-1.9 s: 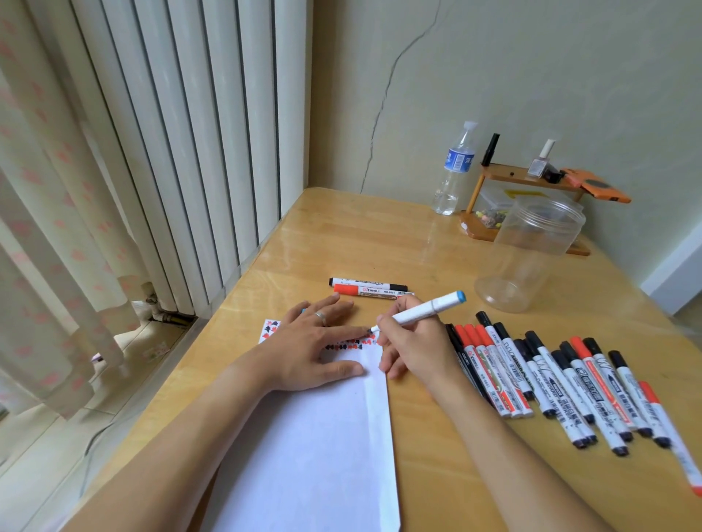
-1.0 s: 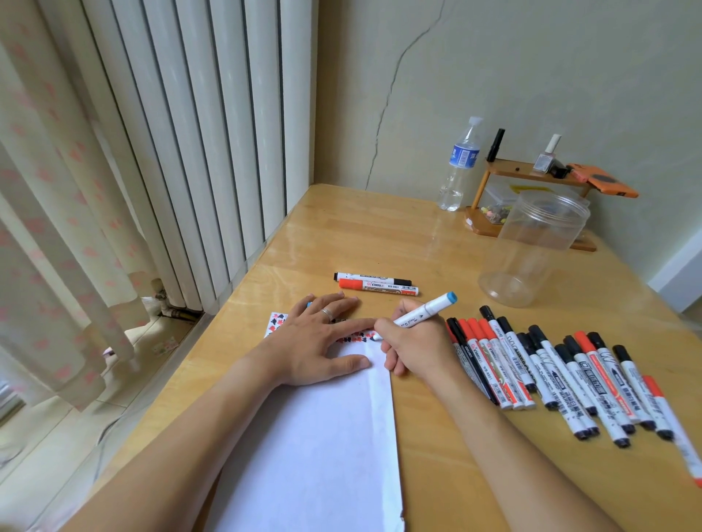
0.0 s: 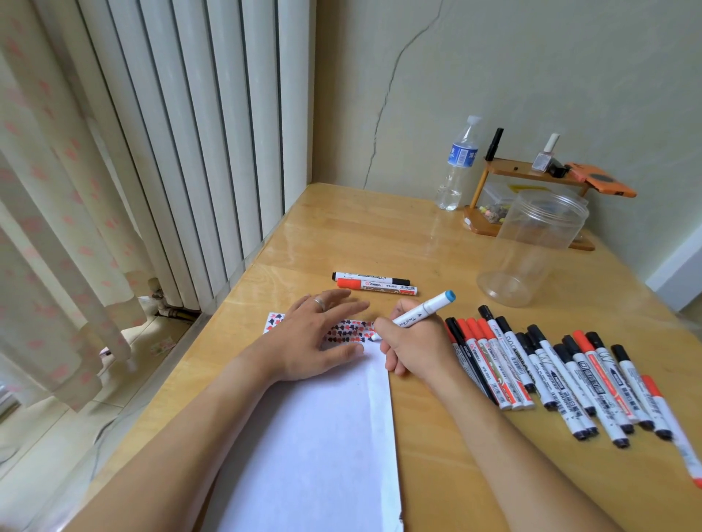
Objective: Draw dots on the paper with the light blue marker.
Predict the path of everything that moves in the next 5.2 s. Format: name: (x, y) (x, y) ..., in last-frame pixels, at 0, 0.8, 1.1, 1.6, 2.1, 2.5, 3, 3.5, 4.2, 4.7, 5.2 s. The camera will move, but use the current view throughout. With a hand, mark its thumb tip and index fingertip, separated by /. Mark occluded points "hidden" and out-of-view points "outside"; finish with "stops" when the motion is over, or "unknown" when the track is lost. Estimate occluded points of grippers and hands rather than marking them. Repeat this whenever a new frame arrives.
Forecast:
light blue marker: (417, 314) (419, 312) (417, 314) (391, 314) (380, 306) (378, 307) (379, 305) (382, 302) (388, 307) (390, 301) (357, 317)
light blue marker cap: hidden (320, 303) (335, 314) (342, 313) hidden hidden hidden hidden hidden hidden hidden
left hand: (360, 341)/(368, 301) (325, 308)/(330, 301) (340, 318)/(348, 307) (352, 316)/(356, 308) (340, 318)/(345, 318) (337, 321)/(345, 323) (333, 320)/(344, 323) (342, 312)/(344, 318) (349, 316)/(329, 332) (356, 316)/(342, 336) (336, 296)/(344, 283)
right hand: (380, 322)/(392, 329) (377, 326)/(392, 330) (372, 309)/(390, 319) (368, 303)/(365, 313) (364, 309)/(360, 323) (359, 312)/(359, 329) (358, 310)/(357, 327) (362, 307)/(359, 324) (365, 309)/(358, 320) (363, 304)/(355, 324) (362, 313)/(366, 314)

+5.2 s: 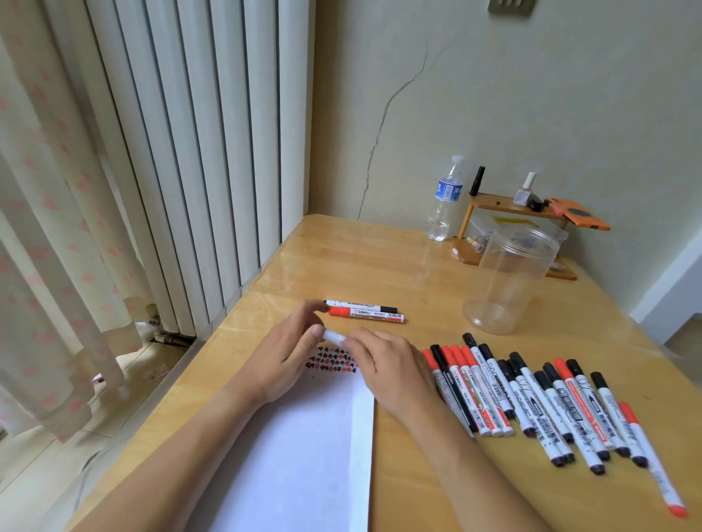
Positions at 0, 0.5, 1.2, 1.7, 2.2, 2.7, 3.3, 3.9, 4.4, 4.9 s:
light blue marker: (343, 343) (343, 354) (346, 355) (382, 301) (393, 322) (340, 374) (355, 368) (409, 325) stops
light blue marker cap: hidden hidden (332, 345) (324, 340) (338, 332) (330, 323) stops
white paper with dots: (296, 445) (296, 445) (296, 445) (296, 445) (296, 445) (296, 445) (296, 445) (313, 429) (323, 431) (321, 431)
left hand: (322, 323)/(331, 311) (335, 342)/(324, 356) (329, 335)/(325, 342) (326, 339)/(327, 330) (320, 342)/(334, 342) (295, 323)/(312, 324) (334, 373)/(342, 353) (345, 380)/(353, 345) stops
right hand: (348, 340)/(353, 341) (335, 354)/(349, 357) (328, 346)/(358, 361) (379, 325)/(372, 301) (392, 331)/(387, 307) (321, 386)/(332, 345) (335, 375)/(343, 338) (379, 331)/(378, 330) (381, 341)/(386, 351) (379, 341)/(385, 351)

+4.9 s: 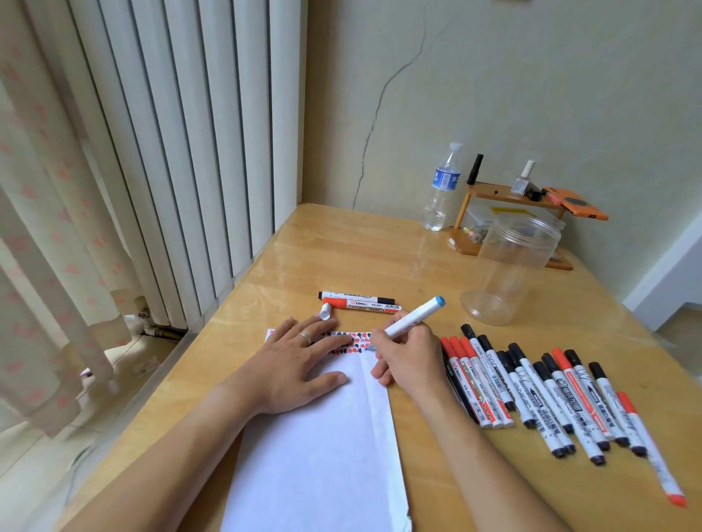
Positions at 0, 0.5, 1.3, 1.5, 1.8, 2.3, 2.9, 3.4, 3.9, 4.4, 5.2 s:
light blue marker: (410, 320) (410, 321) (408, 320) (408, 321) (407, 320) (411, 321) (386, 327) (389, 323) (381, 324) (379, 324) (386, 351)
light blue marker cap: (326, 312) (326, 312) (326, 312) (326, 312) (336, 313) (360, 328) (356, 350) (369, 345) hidden hidden hidden
left hand: (344, 371)/(350, 333) (344, 372)/(349, 333) (327, 349)/(334, 353) (318, 333)/(330, 322) (294, 326)/(337, 300) (344, 319)/(335, 323) (339, 344)/(342, 342) (342, 335)/(345, 344) (326, 339)/(333, 348) (336, 341)/(338, 354) (340, 349)/(332, 334)
right hand: (377, 333)/(383, 343) (376, 330)/(384, 339) (376, 336)/(384, 340) (377, 336)/(383, 342) (376, 336)/(384, 339) (378, 334)/(386, 337) (352, 339)/(363, 339) (362, 325)/(368, 333) (357, 323)/(355, 344) (355, 326)/(355, 348) (363, 352)/(366, 356)

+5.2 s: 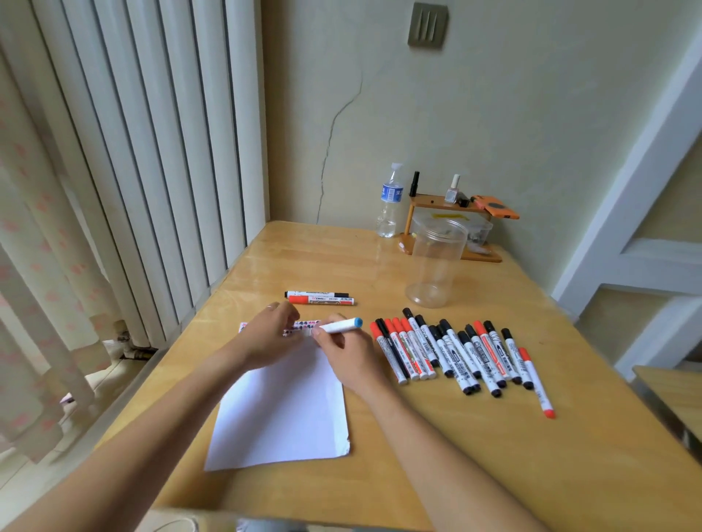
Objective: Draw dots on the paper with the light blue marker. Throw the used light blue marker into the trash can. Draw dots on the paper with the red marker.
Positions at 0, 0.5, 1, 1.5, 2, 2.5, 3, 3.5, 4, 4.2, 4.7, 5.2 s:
light blue marker: (335, 327) (563, 406) outside outside hidden hidden hidden hidden hidden hidden hidden hidden
red marker: (321, 301) (321, 301) (321, 301) (321, 301) (321, 301) (321, 301) (321, 301) (318, 304) (313, 309) (313, 312) (305, 314) (331, 300)
white paper with dots: (280, 389) (280, 389) (280, 389) (280, 389) (280, 389) (280, 389) (290, 389) (299, 371) stops
left hand: (301, 333)/(295, 322) (474, 451)/(488, 430) (552, 491)/(552, 449) (545, 494)/(552, 464) (544, 493)/(553, 467) (445, 406)/(462, 406) (305, 348)/(310, 337) (298, 323)/(309, 325) (291, 310)/(293, 301) (297, 306)/(297, 315) (292, 305)/(290, 317) (302, 307)/(303, 305)
right hand: (315, 327)/(321, 333) (542, 402)/(541, 404) outside outside outside (509, 408)/(502, 421) (353, 331)/(348, 336) (331, 320)/(330, 306) (325, 313)/(321, 307) (317, 313)/(315, 312) (299, 314)/(303, 310) (332, 304)/(328, 283)

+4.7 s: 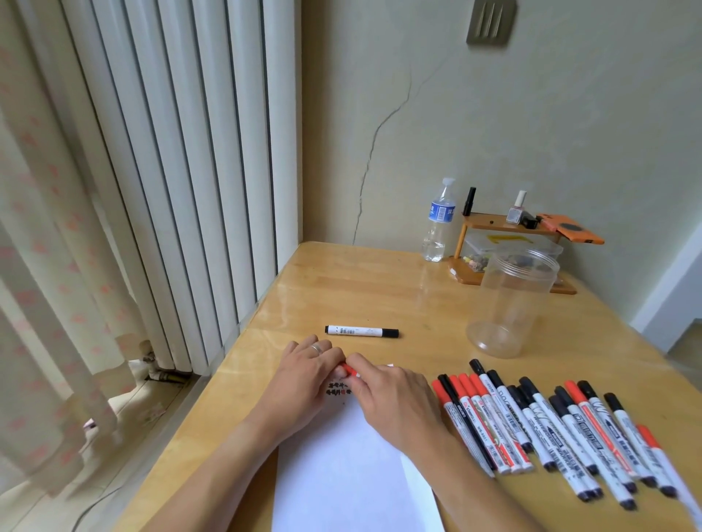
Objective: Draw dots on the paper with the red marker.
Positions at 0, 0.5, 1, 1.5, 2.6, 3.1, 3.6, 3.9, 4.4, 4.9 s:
red marker: (353, 371) (385, 353) (402, 362) (412, 368) (403, 365) stops
red marker cap: (348, 370) (342, 356) (354, 356) stops
white paper with dots: (349, 455) (349, 455) (337, 464) (322, 483) (325, 471) stops
left hand: (337, 359)/(335, 374) (346, 357)/(347, 354) (343, 379)/(342, 373) (349, 416)/(356, 380) (353, 419)/(358, 373) (354, 420)/(359, 375) (354, 420)/(360, 376) (354, 419)/(360, 374) (353, 421)/(361, 376) (351, 418)/(356, 387)
right hand: (347, 373)/(350, 366) (386, 359)/(381, 331) (415, 360)/(400, 330) (388, 356)/(387, 355) (375, 376)/(382, 385) stops

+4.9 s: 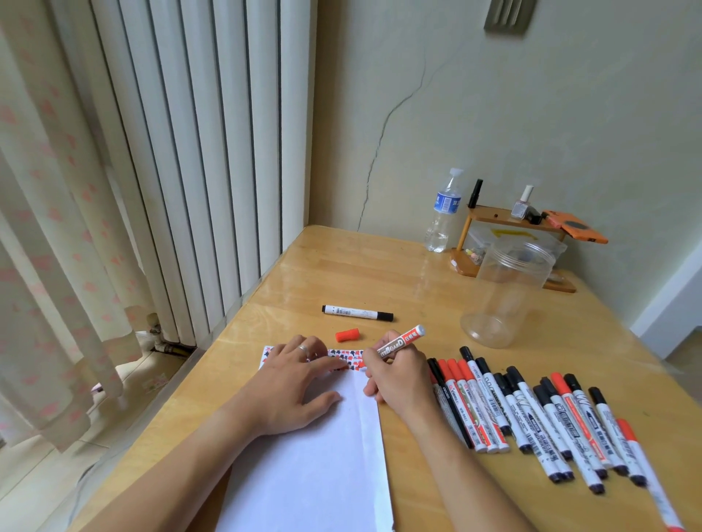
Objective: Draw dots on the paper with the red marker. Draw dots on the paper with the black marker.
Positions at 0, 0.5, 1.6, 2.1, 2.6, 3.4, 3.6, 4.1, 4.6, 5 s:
red marker: (395, 344) (400, 344) (383, 335) (368, 356) (365, 347) (380, 351) (388, 338) (402, 353) (416, 369) (416, 369)
red marker cap: (348, 335) (349, 334) (348, 328) (351, 347) (359, 342) (377, 348) (387, 335) (396, 346) (407, 359) (407, 359)
left hand: (339, 391)/(347, 363) (349, 332)/(343, 324) (341, 330)/(350, 327) (348, 341)/(355, 343) (342, 337)/(362, 310) (328, 342)/(340, 343) (338, 354)/(340, 345) (319, 343)/(318, 321) (312, 345)/(314, 312) (307, 344)/(312, 312)
right hand: (370, 353)/(373, 361) (371, 345)/(372, 344) (390, 325)/(367, 323) (350, 361)/(361, 354) (350, 346)/(361, 349) (357, 333)/(378, 360) (378, 335)/(386, 336) (390, 364)/(395, 344) (363, 326)/(353, 303) (366, 316)/(362, 307)

